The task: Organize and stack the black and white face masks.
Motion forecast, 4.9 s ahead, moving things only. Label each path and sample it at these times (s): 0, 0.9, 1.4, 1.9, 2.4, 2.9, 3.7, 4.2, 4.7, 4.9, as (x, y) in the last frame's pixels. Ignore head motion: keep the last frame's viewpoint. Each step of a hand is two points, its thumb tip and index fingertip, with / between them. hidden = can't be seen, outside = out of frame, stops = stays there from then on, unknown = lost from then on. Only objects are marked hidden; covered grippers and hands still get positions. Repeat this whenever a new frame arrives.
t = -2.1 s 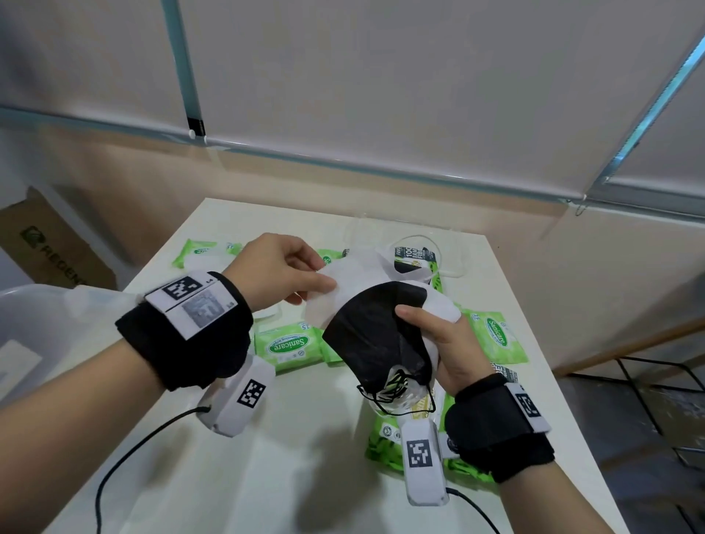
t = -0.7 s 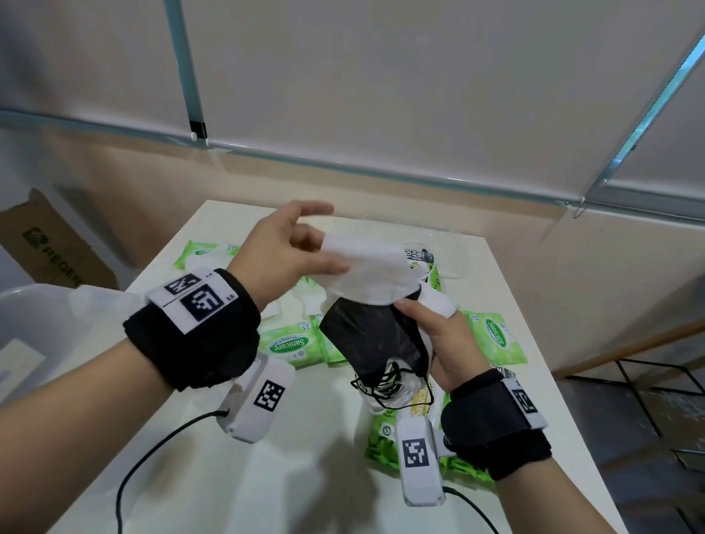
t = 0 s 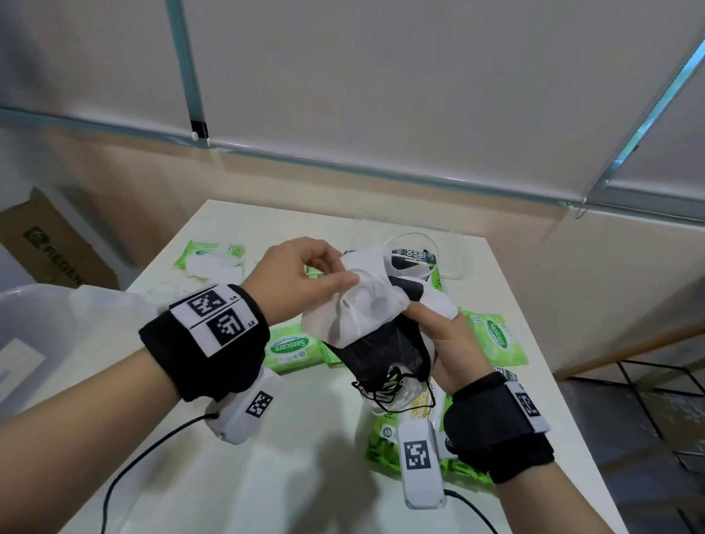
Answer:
bunch of black and white face masks: (388, 341) (382, 331) (379, 328) (380, 327) (384, 327) (379, 313) (371, 330) (370, 333) (375, 322) (374, 321)
left hand: (361, 279)/(343, 277) (304, 232)/(324, 231) (365, 285)/(358, 286) (373, 293)/(366, 284) (377, 295)/(369, 291) (356, 272)/(347, 268) (361, 287)/(372, 280) (372, 289)/(375, 276) (342, 280)/(337, 280) (346, 274)/(337, 261)
right hand: (396, 305)/(386, 284) (399, 305)/(395, 291) (397, 292)/(389, 282) (397, 290)/(389, 283) (402, 286)/(392, 282) (418, 289)/(413, 287) (409, 285)/(393, 283) (385, 306)/(384, 288) (404, 299)/(394, 282) (404, 300)/(395, 283)

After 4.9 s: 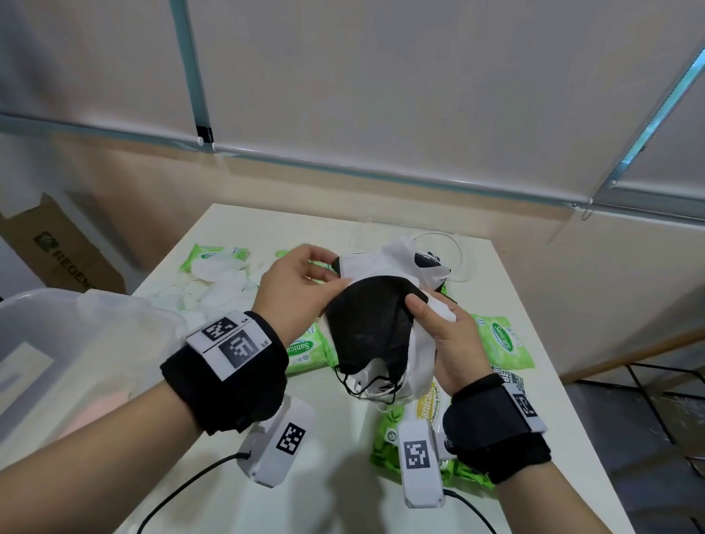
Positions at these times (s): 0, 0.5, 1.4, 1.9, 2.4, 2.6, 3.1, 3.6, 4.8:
bunch of black and white face masks: (378, 325) (376, 326) (377, 324) (377, 326) (376, 326) (378, 337) (382, 340) (382, 334) (387, 346)
left hand: (350, 278)/(340, 264) (356, 270)/(348, 253) (355, 277)/(346, 274) (364, 273)/(348, 266) (337, 217)/(330, 211) (343, 220)/(344, 212) (379, 320)/(367, 312) (367, 305)/(342, 304) (349, 279)/(327, 279)
right hand: (408, 303)/(399, 287) (406, 305)/(396, 289) (410, 302)/(402, 283) (406, 305)/(399, 287) (409, 300)/(404, 289) (405, 304)/(401, 292) (396, 302)/(391, 293) (407, 296)/(399, 289) (392, 312)/(383, 302)

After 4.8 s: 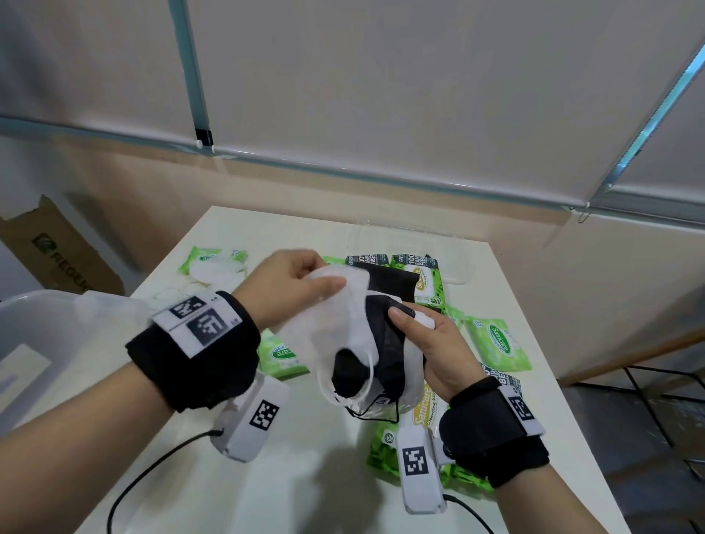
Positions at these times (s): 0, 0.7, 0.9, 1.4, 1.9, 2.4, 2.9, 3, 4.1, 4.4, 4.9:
bunch of black and white face masks: (383, 347) (367, 353) (364, 351) (356, 323) (362, 355) (371, 346) (367, 357) (366, 357) (373, 347) stops
left hand: (346, 281)/(323, 281) (375, 315)/(365, 293) (367, 307)/(357, 302) (356, 283)/(348, 291) (374, 323)/(364, 317) (376, 300)/(381, 280) (363, 282)/(363, 256) (361, 281)/(360, 253) (340, 237)/(343, 237) (347, 284)/(348, 270) (342, 276)/(344, 262)
right hand: (388, 313)/(380, 303) (385, 317)/(370, 305) (381, 316)/(372, 305) (410, 309)/(407, 304) (389, 304)/(385, 301) (371, 321)/(370, 299) (370, 336)/(364, 311) (370, 336)/(363, 311) (386, 322)/(396, 302) (389, 319)/(397, 291) (382, 321)/(374, 272)

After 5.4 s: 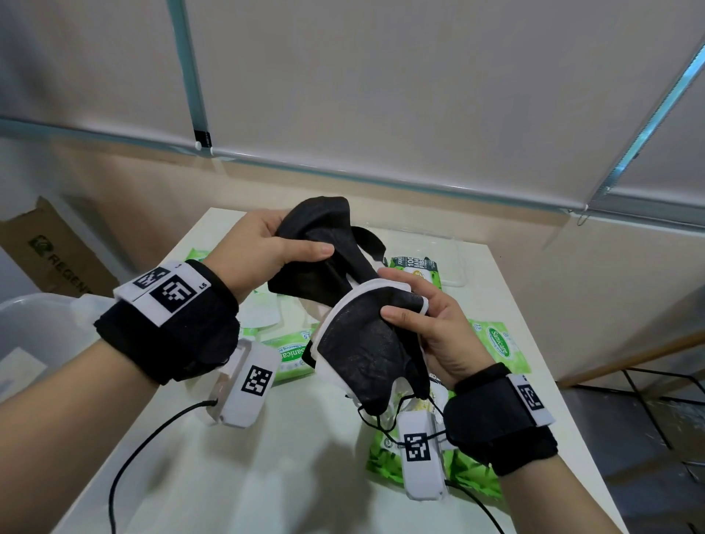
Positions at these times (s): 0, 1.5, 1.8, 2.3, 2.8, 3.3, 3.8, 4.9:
left hand: (338, 259)/(337, 235) (360, 263)/(336, 249) (356, 275)/(343, 267) (314, 223)/(320, 220) (307, 224)/(318, 220) (368, 317)/(366, 287) (373, 312)/(365, 306) (358, 297)/(363, 295)
right hand: (383, 315)/(378, 271) (382, 324)/(384, 286) (377, 329)/(379, 297) (383, 324)/(386, 288) (379, 328)/(392, 286) (377, 328)/(390, 298) (383, 322)/(389, 300) (392, 297)/(379, 284)

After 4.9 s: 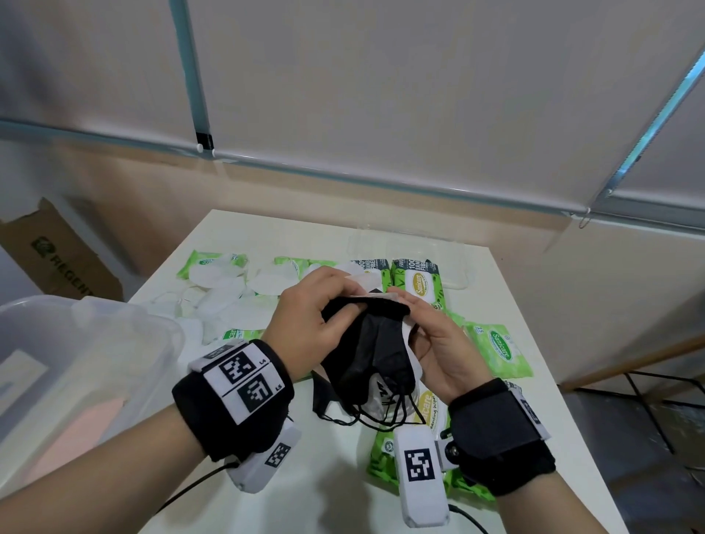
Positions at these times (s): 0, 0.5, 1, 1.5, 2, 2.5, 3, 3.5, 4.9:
bunch of black and white face masks: (369, 350) (366, 319) (340, 317) (367, 348) (369, 357) (366, 340) (327, 314) (317, 270) (364, 330)
white face mask: hidden hidden hidden hidden hidden (366, 286) (368, 267) (377, 264) (412, 297)
left hand: (359, 300)/(364, 299) (348, 281)/(345, 277) (346, 279)/(358, 255) (380, 307)/(388, 296) (397, 358)/(390, 305) (377, 332)/(350, 313) (313, 286)/(336, 288) (310, 272)/(327, 275) (370, 306)/(357, 307)
right hand: (393, 300)/(381, 287) (397, 318)/(399, 290) (410, 315)/(411, 285) (390, 310)/(386, 277) (396, 283)/(375, 285) (406, 301)/(418, 277) (415, 297)/(420, 277) (420, 301)/(444, 255) (394, 285)/(406, 306)

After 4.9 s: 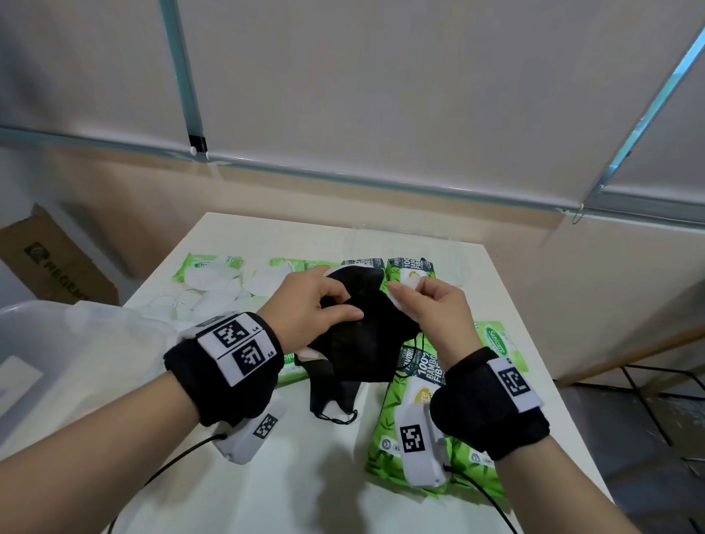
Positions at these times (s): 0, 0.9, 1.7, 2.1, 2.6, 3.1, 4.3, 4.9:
bunch of black and white face masks: (358, 328) (348, 349) (326, 311) (332, 333) (342, 346) (339, 329) (324, 344) (327, 348)
white face mask: (405, 295) (410, 349) (403, 332) (386, 321) (359, 316) (386, 289) (376, 313) (371, 323)
left hand: (363, 305)/(350, 306) (351, 314)/(350, 316) (319, 288)/(324, 286) (354, 291)/(358, 304) (356, 298)/(348, 307) (359, 281)/(358, 297) (358, 304)/(340, 313) (363, 312)/(348, 314)
right hand: (387, 283)/(400, 304) (372, 306)/(379, 331) (390, 312)/(412, 267) (391, 306)/(396, 268) (374, 317)/(387, 281) (400, 294)/(396, 279) (384, 309)/(413, 259) (379, 307)/(385, 306)

